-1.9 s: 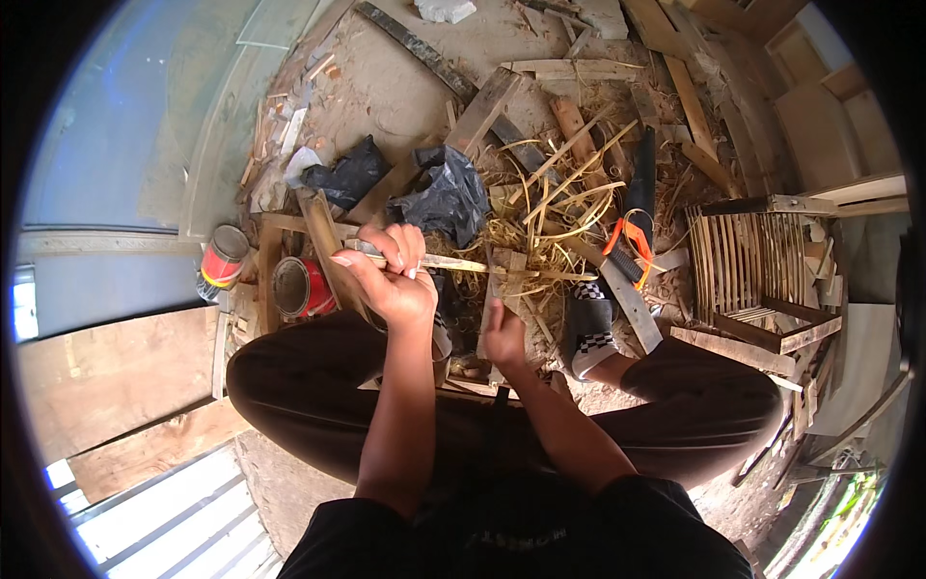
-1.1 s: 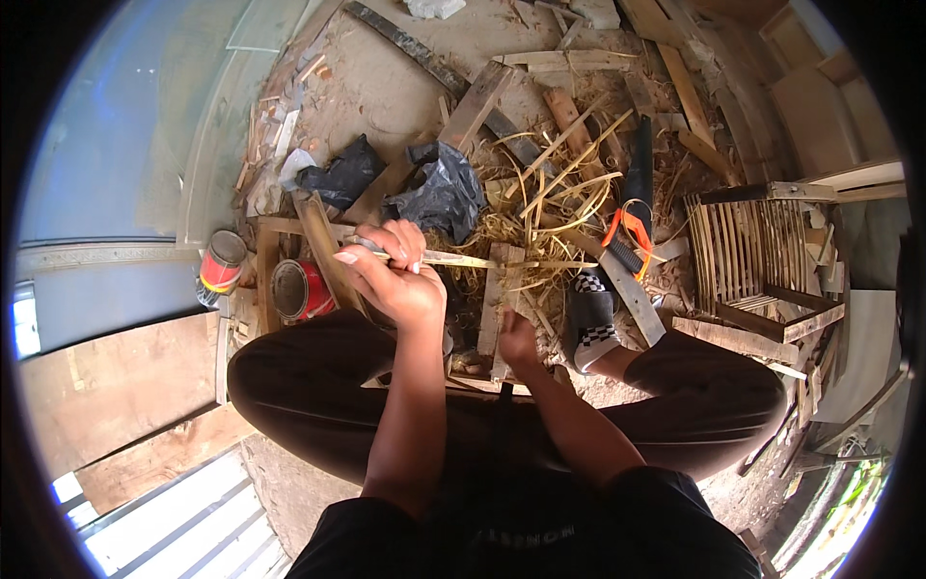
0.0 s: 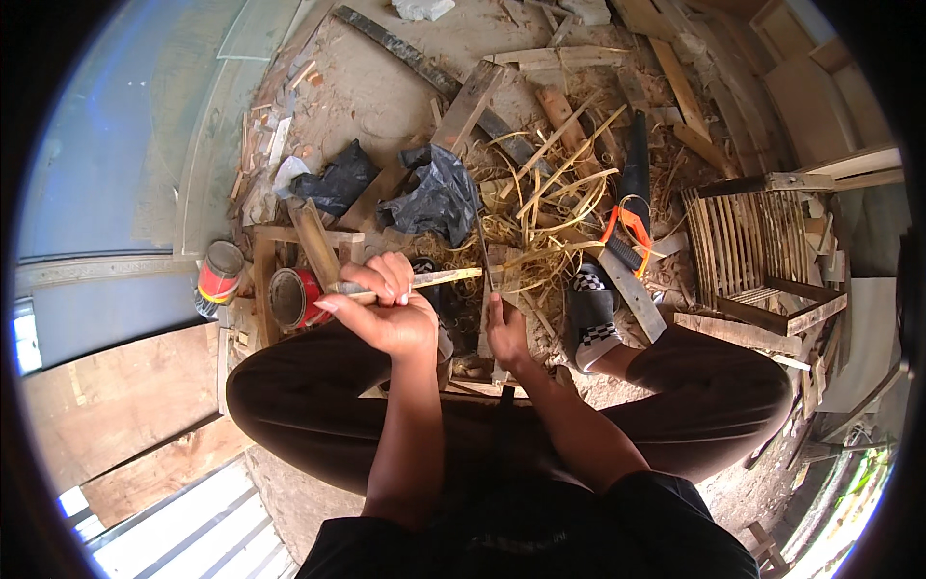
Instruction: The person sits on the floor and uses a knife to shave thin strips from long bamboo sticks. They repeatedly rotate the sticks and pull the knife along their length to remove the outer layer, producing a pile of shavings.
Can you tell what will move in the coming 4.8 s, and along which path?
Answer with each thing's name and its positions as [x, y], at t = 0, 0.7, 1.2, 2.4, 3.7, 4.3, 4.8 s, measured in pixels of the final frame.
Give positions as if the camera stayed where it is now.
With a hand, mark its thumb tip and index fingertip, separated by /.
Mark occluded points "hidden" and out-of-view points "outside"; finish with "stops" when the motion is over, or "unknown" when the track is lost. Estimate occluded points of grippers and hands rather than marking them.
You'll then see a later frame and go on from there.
thin bamboo strip: [422, 279] [427, 288] [435, 288] [448, 296] [446, 298] [455, 292] [450, 290]
long knife with wooden handle: [486, 261] [457, 257] [452, 251] [414, 243] [419, 247] [434, 239] [460, 255]
left hand: [309, 310]/[381, 298] [283, 330]/[357, 328] [290, 340]/[367, 331] [318, 354]/[396, 340] [317, 355]/[390, 345] [336, 344]/[413, 331] [331, 342]/[406, 331]
right hand: [494, 295]/[487, 315] [477, 301]/[473, 319] [473, 296]/[471, 308] [456, 302]/[457, 313] [452, 310]/[460, 319] [467, 296]/[467, 310] [474, 295]/[476, 316]

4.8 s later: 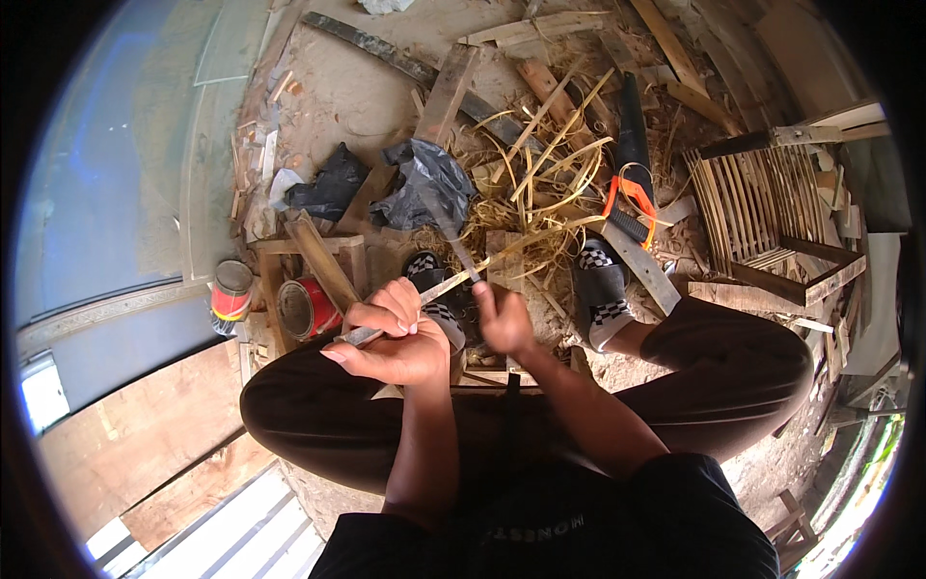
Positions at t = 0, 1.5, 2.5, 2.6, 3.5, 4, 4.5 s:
long knife with wooden handle: [457, 246] [493, 266] [507, 276] [473, 258] [493, 265] [443, 242] [453, 244]
left hand: [318, 361]/[394, 339] [321, 347]/[399, 329] [294, 336]/[368, 325] [297, 340]/[372, 326] [302, 351]/[377, 324] [287, 360]/[356, 335] [288, 358]/[359, 336]
right hand: [475, 286]/[481, 305] [499, 285]/[508, 307] [513, 300]/[520, 326] [499, 295]/[506, 320] [504, 285]/[511, 319] [478, 292]/[481, 308] [483, 292]/[489, 307]

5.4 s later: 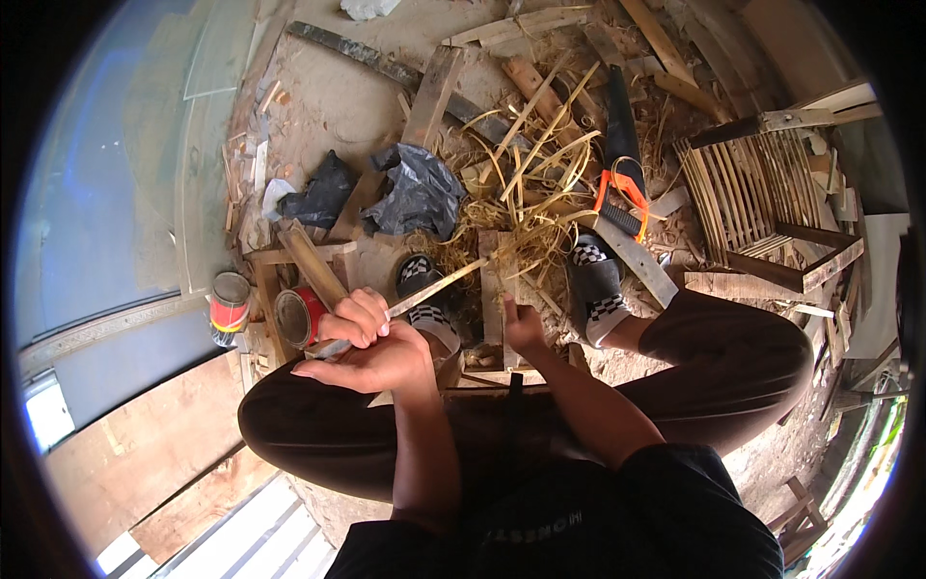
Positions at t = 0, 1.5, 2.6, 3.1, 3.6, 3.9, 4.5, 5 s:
thin bamboo strip: [409, 303] [406, 298] [403, 300] [407, 306] [416, 298] [419, 296] [416, 292] [390, 298]
long knife with wooden handle: [501, 278] [450, 239] [441, 243] [427, 243] [480, 259] [495, 267] [510, 279] [524, 286]
left hand: [291, 374]/[358, 346] [303, 378]/[358, 333] [297, 373]/[354, 336] [311, 390]/[366, 341] [318, 383]/[375, 333] [322, 380]/[377, 330] [319, 378]/[371, 326] [273, 375]/[328, 333]
right hand: [499, 299]/[505, 319] [482, 281]/[484, 305] [467, 290]/[474, 306] [467, 291]/[478, 314] [491, 283]/[496, 301] [498, 284]/[504, 309] [512, 299]/[519, 318] [528, 299]/[535, 322]

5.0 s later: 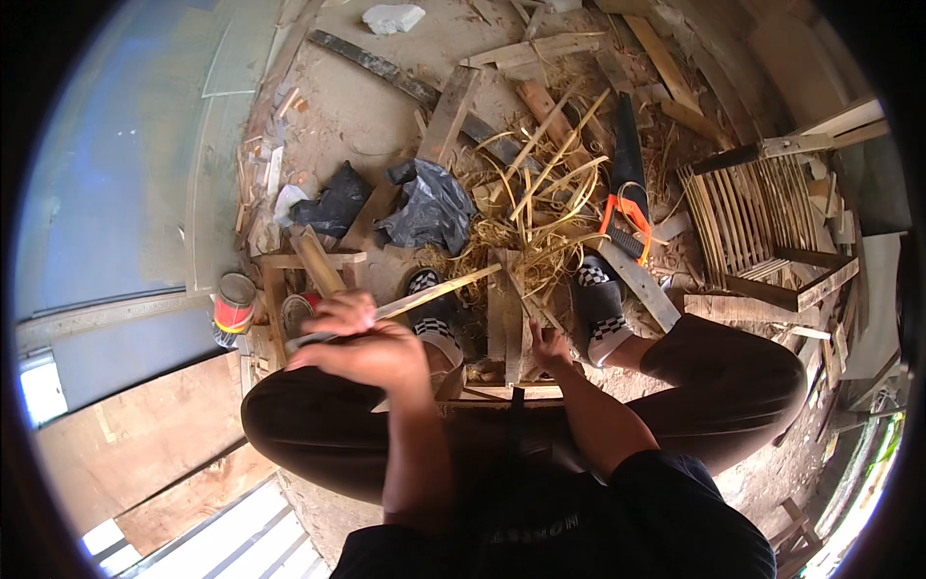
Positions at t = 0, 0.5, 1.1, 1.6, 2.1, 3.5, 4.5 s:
thin bamboo strip: [405, 304] [238, 208] [309, 134] [301, 132] [313, 125] [386, 82] [310, 171]
long knife with wooden handle: [527, 304] [496, 264] [462, 321] stops
left hand: [286, 372]/[343, 334] [89, 332]/[116, 299] [153, 231]/[166, 222] [172, 214]/[180, 201] [182, 200]/[185, 201] [360, 94]/[415, 96] [209, 127]/[282, 135]
right hand: [530, 317]/[536, 339] [514, 304]/[533, 295] [607, 56]/[592, 63] [593, 63]/[575, 60] [585, 58]/[561, 50] [523, 92]/[505, 103] [487, 217]/[503, 216]

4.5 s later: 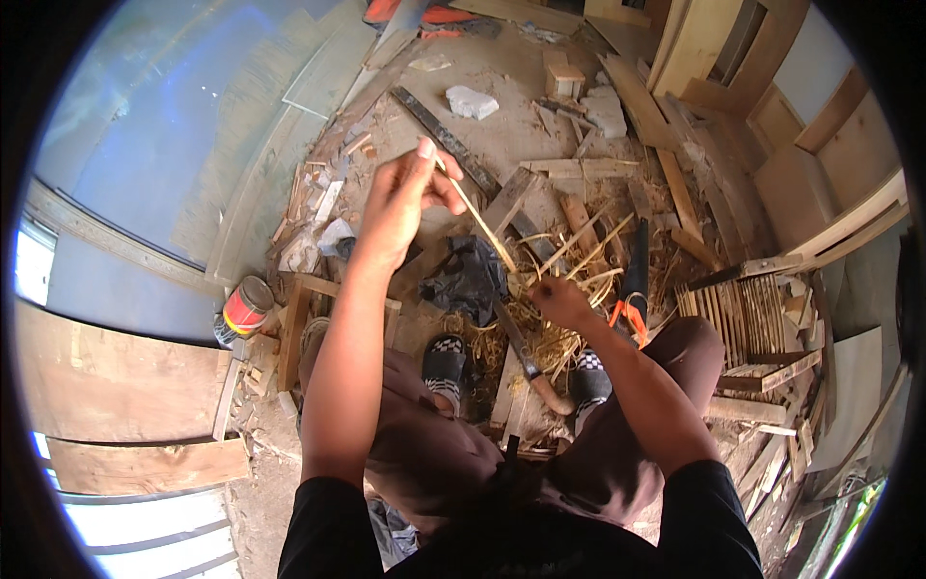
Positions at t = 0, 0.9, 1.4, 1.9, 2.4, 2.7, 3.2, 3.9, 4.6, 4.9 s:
thin bamboo strip: [475, 213] [463, 324] [488, 342] [501, 339] [505, 337] [505, 337] [515, 334] [512, 335] [516, 335] [508, 336]
long knife with wooden handle: [524, 355] [557, 337] [548, 366] [542, 351] [537, 333] [537, 341] [534, 328] [530, 343] [501, 310] [528, 348]
left hand: [421, 141]/[454, 178] [417, 327]/[444, 336] [452, 343]/[475, 351] [416, 329]/[464, 358] [424, 325]/[465, 360] [425, 321]/[461, 361] [451, 317]/[469, 356] [439, 317]/[470, 360] stops
right hand: [530, 297]/[539, 300] [561, 367]/[562, 380] [547, 404]/[547, 433] [540, 404]/[541, 431] [541, 402]/[540, 424] [541, 400]/[538, 423] [537, 406]/[541, 417] [524, 404]/[531, 419] [512, 385]/[516, 394] [524, 380]/[527, 402]

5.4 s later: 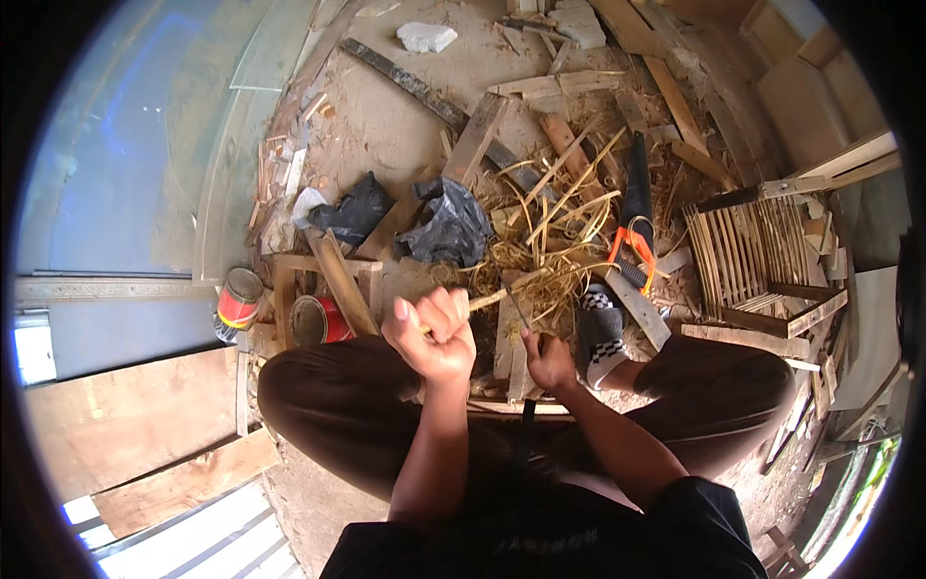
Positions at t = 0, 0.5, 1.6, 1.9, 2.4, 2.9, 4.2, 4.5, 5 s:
thin bamboo strip: [475, 304] [478, 309] [456, 309] [452, 307] [447, 311] [428, 307] [480, 315] stops
long knife with wooden handle: [518, 308] [525, 312] [443, 287] [524, 313] [482, 330] [458, 321] [504, 317] [501, 318] [464, 293]
left hand: [388, 308]/[434, 344] [388, 310]/[433, 346] [359, 306]/[405, 343] [348, 307]/[395, 343] [327, 313]/[374, 344] [311, 303]/[353, 330] [404, 321]/[425, 355] [417, 328]/[438, 364] [401, 323]/[431, 360]
right hand: [524, 333]/[533, 347] [530, 333]/[535, 348] [497, 341]/[505, 348] [533, 342]/[538, 358] [512, 362]/[515, 354] [506, 373]/[509, 367] [517, 358]/[521, 356] stops

